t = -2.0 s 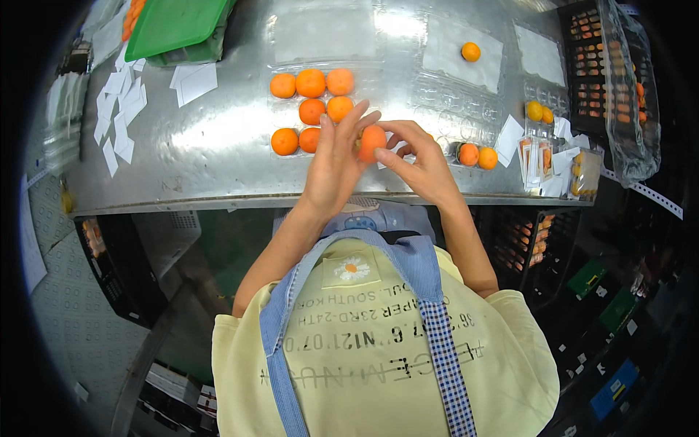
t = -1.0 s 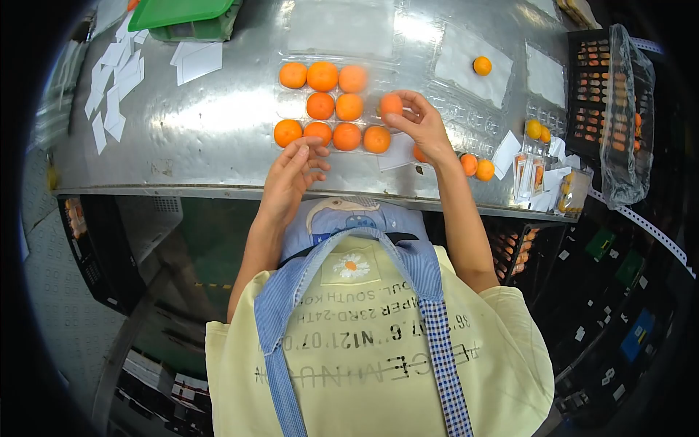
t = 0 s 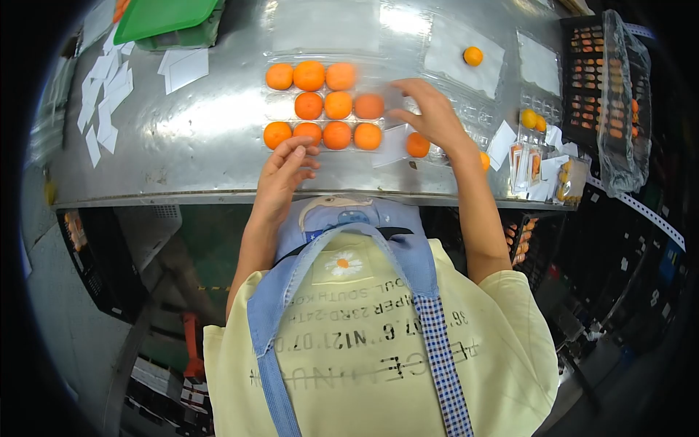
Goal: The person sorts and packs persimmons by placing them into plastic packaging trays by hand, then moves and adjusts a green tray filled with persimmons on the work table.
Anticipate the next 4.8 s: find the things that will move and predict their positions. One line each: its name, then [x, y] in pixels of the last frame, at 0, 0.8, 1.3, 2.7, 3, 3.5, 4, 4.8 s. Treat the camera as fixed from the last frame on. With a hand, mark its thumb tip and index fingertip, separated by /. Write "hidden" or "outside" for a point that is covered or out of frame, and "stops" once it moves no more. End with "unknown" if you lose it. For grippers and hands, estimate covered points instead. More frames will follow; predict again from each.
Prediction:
orange persimmon: [417, 144] [408, 116] [325, 153] [312, 182] [315, 177] [314, 171] [300, 166] [284, 141]
small yellow-orange persimmon: [472, 56] [472, 56] [472, 56] [478, 56] [476, 54] [452, 70] [363, 125] [370, 76]
empty clear clamshell tray with white pad: [461, 87] [461, 87] [461, 87] [461, 87] [461, 87] [475, 94] [462, 126] [462, 126]
left hand: [300, 148]/[311, 140] [312, 151]/[321, 142] [321, 145]/[329, 136] [314, 153]/[326, 156] [315, 147]/[326, 151] [310, 144]/[323, 146] [296, 148]/[308, 140] [292, 150]/[284, 123]
right hand: [398, 114]/[398, 89] [408, 132]/[408, 106] [337, 171]/[334, 128] [469, 61]/[488, 54] [470, 56]/[483, 49] [447, 85]/[456, 61] [366, 141]/[363, 109] [363, 85]/[379, 68]

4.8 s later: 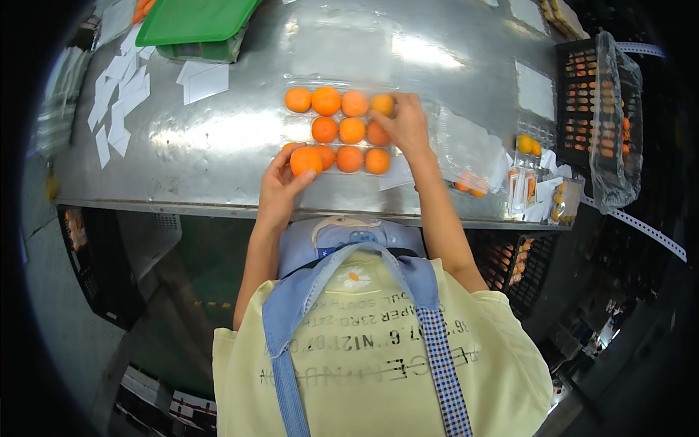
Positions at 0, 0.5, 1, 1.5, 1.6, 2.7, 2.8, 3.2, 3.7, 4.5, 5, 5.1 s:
reddish-orange persimmon: [377, 132] [377, 132] [377, 132] [377, 132] [377, 132] [380, 133] [380, 133] [383, 143] [292, 33] outside outside outside
orange persimmon: [306, 162] [294, 132] [301, 141] [291, 128] [293, 127] [298, 127] [298, 128] [296, 123] [176, 31] [173, 2] [165, 4] [165, 4]
small yellow-orange persimmon: [382, 105] [382, 106] [382, 106] [382, 106] [382, 106] [382, 108] [382, 108] [389, 116] outside outside stops
clear clamshell tray of persimmons: [340, 104] [340, 104] [340, 104] [340, 104] [340, 104] [340, 104] [340, 104] [341, 105] outside outside stops
left hand: [313, 171]/[304, 145] [297, 139]/[289, 119] [291, 148]/[281, 131] [266, 154]/[266, 146] [268, 154]/[268, 146] [277, 159]/[282, 156] [277, 157]/[281, 157] [274, 152]/[276, 154] [133, 73]/[138, 77] [141, 27]/[145, 30] [143, 168]/[147, 171] [152, 185]/[155, 189]
right hand: [376, 113]/[391, 97] [340, 132]/[347, 104] [304, 154]/[306, 125] [296, 140]/[296, 119] [297, 139]/[298, 120] [393, 76]/[395, 84] [395, 76]/[394, 84] [412, 79]/[410, 85] outside outside [311, 82]/[316, 82] [324, 142]/[325, 138]

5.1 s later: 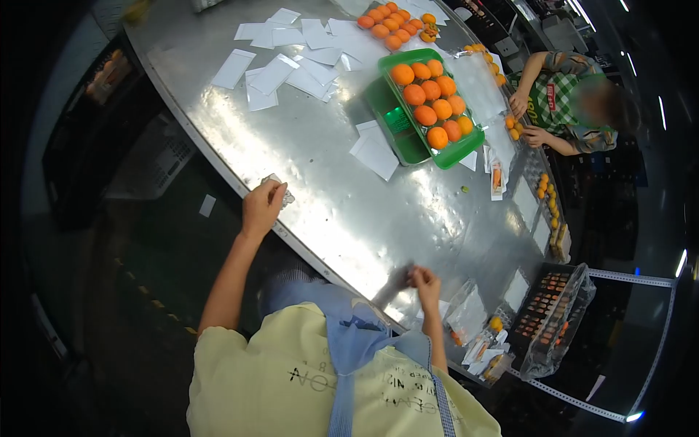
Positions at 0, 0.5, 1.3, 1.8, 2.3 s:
left hand: [285, 183]/[279, 188] [289, 193]/[281, 200] [306, 146]/[302, 144] [407, 53]/[406, 53] [416, 62]/[410, 63]
right hand: [417, 270]/[415, 266] [391, 297]/[392, 292] [433, 252]/[432, 247] [468, 140]/[466, 142] [465, 137]/[464, 140]

